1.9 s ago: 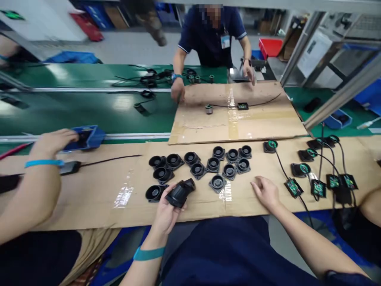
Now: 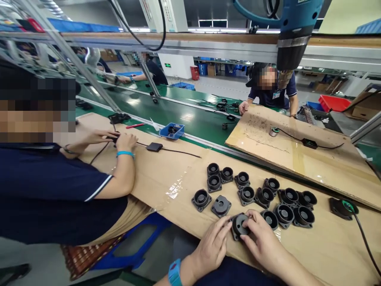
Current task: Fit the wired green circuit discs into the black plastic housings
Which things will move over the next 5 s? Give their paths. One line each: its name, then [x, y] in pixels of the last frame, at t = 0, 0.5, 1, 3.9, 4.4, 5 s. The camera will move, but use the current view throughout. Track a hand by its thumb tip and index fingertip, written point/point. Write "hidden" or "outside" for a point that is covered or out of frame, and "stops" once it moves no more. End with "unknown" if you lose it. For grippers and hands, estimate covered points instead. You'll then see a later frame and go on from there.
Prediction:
black plastic housing: [240, 226] [238, 224] [240, 216] [241, 212] [237, 218] [230, 215]
wired green circuit disc: [274, 131] [274, 131] [274, 131] hidden [278, 233] [242, 214]
left hand: [225, 237]/[232, 220] [237, 230]/[238, 212] [233, 225]/[235, 210] [241, 229]/[234, 201] [244, 228]/[234, 202] [233, 221]/[229, 205]
right hand: [244, 234]/[242, 229] [240, 236]/[240, 222] [238, 222]/[238, 212] unknown

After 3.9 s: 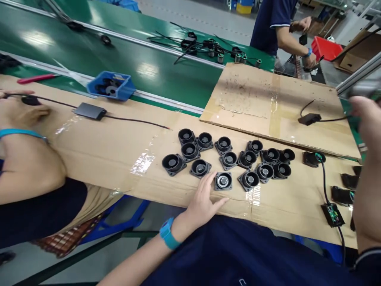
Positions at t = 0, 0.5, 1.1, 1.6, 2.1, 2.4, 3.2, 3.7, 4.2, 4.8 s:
black plastic housing: [223, 181] [220, 186] [212, 186] [211, 190] [208, 191] [212, 186] [211, 188] [211, 190] [212, 187] [211, 194]
wired green circuit disc: hidden [261, 202] [223, 188] [206, 195] [205, 199] [223, 201] [232, 204] [228, 200] [230, 198] [217, 208]
left hand: [224, 196]/[215, 172] [227, 194]/[215, 172] [215, 190]/[210, 177] [210, 192]/[206, 182] [214, 195]/[211, 180] [206, 213]/[201, 178] [196, 209]/[197, 180] [189, 208]/[196, 181] [189, 208]/[196, 180] [174, 211]/[187, 181]

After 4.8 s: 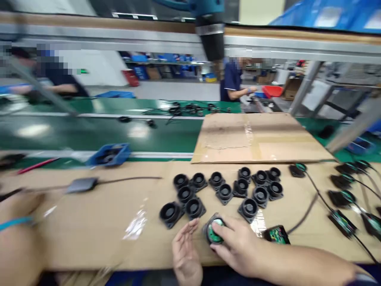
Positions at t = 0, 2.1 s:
left hand: [178, 264]/[189, 226] [179, 233]/[186, 232]

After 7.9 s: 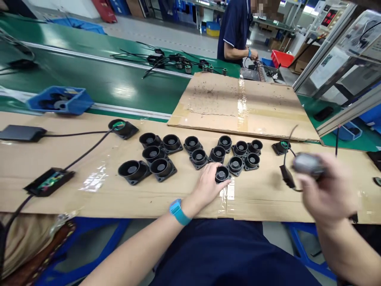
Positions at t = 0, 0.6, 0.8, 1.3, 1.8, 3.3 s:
black plastic housing: [222, 174] [199, 181] [198, 184] [197, 187] [197, 184] [194, 185]
wired green circuit disc: [308, 165] [229, 185] [214, 187] [199, 185] [198, 182] [194, 183]
left hand: [229, 182]/[222, 167] [206, 186]/[199, 170] [204, 187]/[198, 171] [194, 190]/[196, 174] [209, 208]/[195, 170] [198, 196]/[184, 181]
right hand: [278, 181]/[290, 158] [227, 194]/[224, 179] [212, 193]/[212, 177] [192, 191]/[198, 179] [198, 188]/[197, 178] [203, 201]/[205, 189]

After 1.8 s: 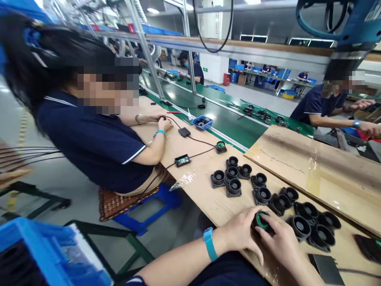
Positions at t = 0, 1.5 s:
left hand: [267, 258]/[264, 207] [257, 235]/[251, 212]
right hand: [262, 227]/[261, 216] [263, 244]/[268, 233]

